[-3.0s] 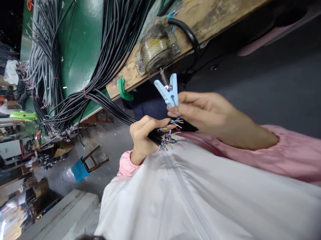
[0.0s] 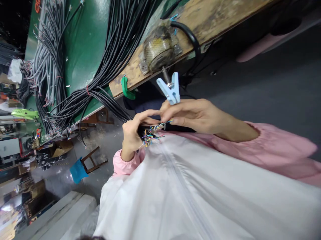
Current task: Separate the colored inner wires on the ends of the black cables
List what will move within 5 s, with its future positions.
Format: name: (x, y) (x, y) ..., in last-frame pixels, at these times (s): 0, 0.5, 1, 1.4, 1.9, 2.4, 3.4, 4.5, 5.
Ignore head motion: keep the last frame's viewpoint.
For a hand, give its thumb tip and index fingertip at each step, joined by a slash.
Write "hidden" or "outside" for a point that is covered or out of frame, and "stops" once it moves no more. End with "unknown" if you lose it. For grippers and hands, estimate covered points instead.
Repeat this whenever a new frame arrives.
left hand: (165, 136)/(157, 113) (171, 133)/(167, 113) (162, 126)/(163, 109) (166, 134)/(174, 126) (169, 141)/(173, 137) (165, 136)/(175, 129) (182, 122)/(171, 121) (174, 128)/(170, 120) (175, 124)/(163, 120)
right hand: (167, 123)/(161, 126) (168, 118)/(168, 124) (164, 117)/(161, 123) (169, 117)/(164, 123) (169, 124)/(163, 132) (168, 124)/(166, 131) (182, 76)/(159, 98) (173, 113)/(173, 119) (167, 117)/(169, 116)

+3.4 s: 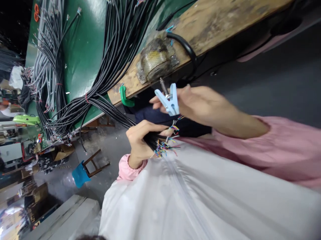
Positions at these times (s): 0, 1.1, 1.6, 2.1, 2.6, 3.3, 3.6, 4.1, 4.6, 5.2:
left hand: (182, 134)/(171, 131) (175, 139)/(170, 129) (176, 135)/(164, 129) (163, 129)/(171, 126) (169, 145)/(170, 137) (174, 150)/(182, 134) (173, 159)/(178, 145) (182, 148)/(171, 138) (177, 128)/(168, 128) (162, 126)/(169, 124)
right hand: (180, 90)/(159, 107) (173, 125)/(174, 130) (167, 128)/(169, 127) (179, 123)/(178, 131) (171, 134)/(177, 138) (164, 131)/(166, 137) (171, 127)/(164, 134) (175, 124)/(169, 133) (164, 86)/(156, 105) (175, 84)/(158, 104)

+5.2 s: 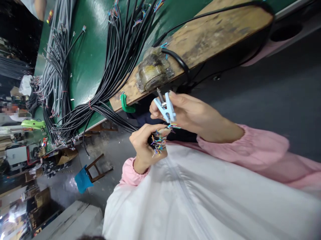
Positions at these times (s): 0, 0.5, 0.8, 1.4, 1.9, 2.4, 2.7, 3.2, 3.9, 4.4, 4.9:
bundle of black cables with colored wire ends: (123, 122) (123, 122) (122, 123) (121, 124) (121, 128) (122, 129) (121, 129) (121, 127) (122, 126) (122, 123) (122, 121)
left hand: (162, 132)/(168, 130) (162, 128)/(170, 131) (165, 131)/(172, 133) (167, 142)/(169, 133) (166, 142)/(166, 139) (168, 145)/(170, 139) (171, 145)/(169, 139) (176, 155)/(181, 145) (181, 146)/(170, 143) (181, 146)/(173, 143) (182, 130)/(170, 131)
right hand: (170, 95)/(157, 111) (169, 91)/(158, 110) (178, 100)/(166, 116) (167, 133)/(172, 137) (162, 137)/(161, 137) (177, 138)/(165, 137) (170, 138)/(169, 140) (169, 134)/(169, 142) (174, 129)/(173, 137) (175, 130)/(171, 138) (169, 98)/(161, 113)

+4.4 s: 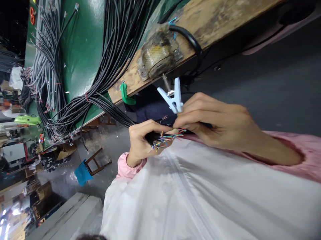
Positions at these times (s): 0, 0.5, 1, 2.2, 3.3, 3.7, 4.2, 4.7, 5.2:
left hand: (186, 139)/(175, 135) (187, 121)/(173, 123) (191, 129)/(174, 124) (174, 130)/(174, 124) (172, 136)/(186, 132) (175, 156)/(177, 133) (177, 155)/(187, 147) (179, 154)/(173, 139) (184, 148)/(172, 144)
right hand: (179, 122)/(174, 130) (176, 84)/(163, 103) (185, 83)/(167, 106) (184, 125)/(183, 130) (190, 134)/(198, 141) (180, 137)/(187, 143) (176, 129)/(178, 134) (180, 133)/(175, 142) (175, 135)/(169, 139)

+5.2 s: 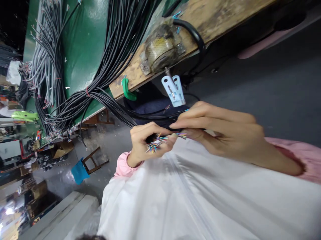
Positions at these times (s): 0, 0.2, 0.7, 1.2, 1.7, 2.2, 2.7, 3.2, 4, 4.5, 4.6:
bundle of black cables with colored wire ends: (122, 115) (122, 115) (121, 115) (121, 115) (121, 115) (122, 113) (122, 108) (124, 107) (124, 111) stops
left hand: (185, 140)/(172, 138) (178, 138)/(172, 136) (168, 136)/(168, 143) (180, 142)/(174, 136) (185, 141)/(172, 141) (190, 131)/(171, 137) (184, 106)/(175, 119) (184, 103)/(176, 119) (183, 123)/(179, 120) (188, 125)/(184, 126) (189, 125)/(185, 125)
right hand: (176, 128)/(170, 131) (177, 127)/(175, 135) (181, 117)/(176, 126) (179, 129)/(173, 137) (178, 118)/(176, 128) (184, 96)/(179, 107) (174, 68)/(161, 97) (184, 67)/(166, 101) (179, 108)/(185, 121) (185, 107)/(189, 115) (190, 109)/(191, 117)

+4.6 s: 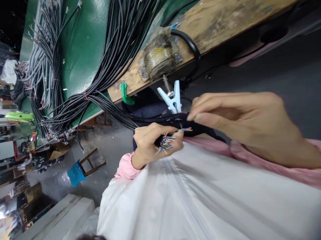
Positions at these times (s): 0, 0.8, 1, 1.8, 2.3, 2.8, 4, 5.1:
left hand: (186, 132)/(182, 132) (194, 133)/(181, 133) (195, 129)/(179, 130) (188, 114)/(176, 122) (185, 127)/(178, 127) (175, 137)/(172, 130) (175, 155)/(177, 142) (171, 163)/(175, 138)
right hand: (188, 118)/(188, 124) (179, 126)/(192, 132) (184, 100)/(173, 116) (185, 73)/(161, 105) (187, 120)/(183, 124) (180, 116)/(181, 123) (175, 125)/(171, 133) (175, 122)/(170, 132)

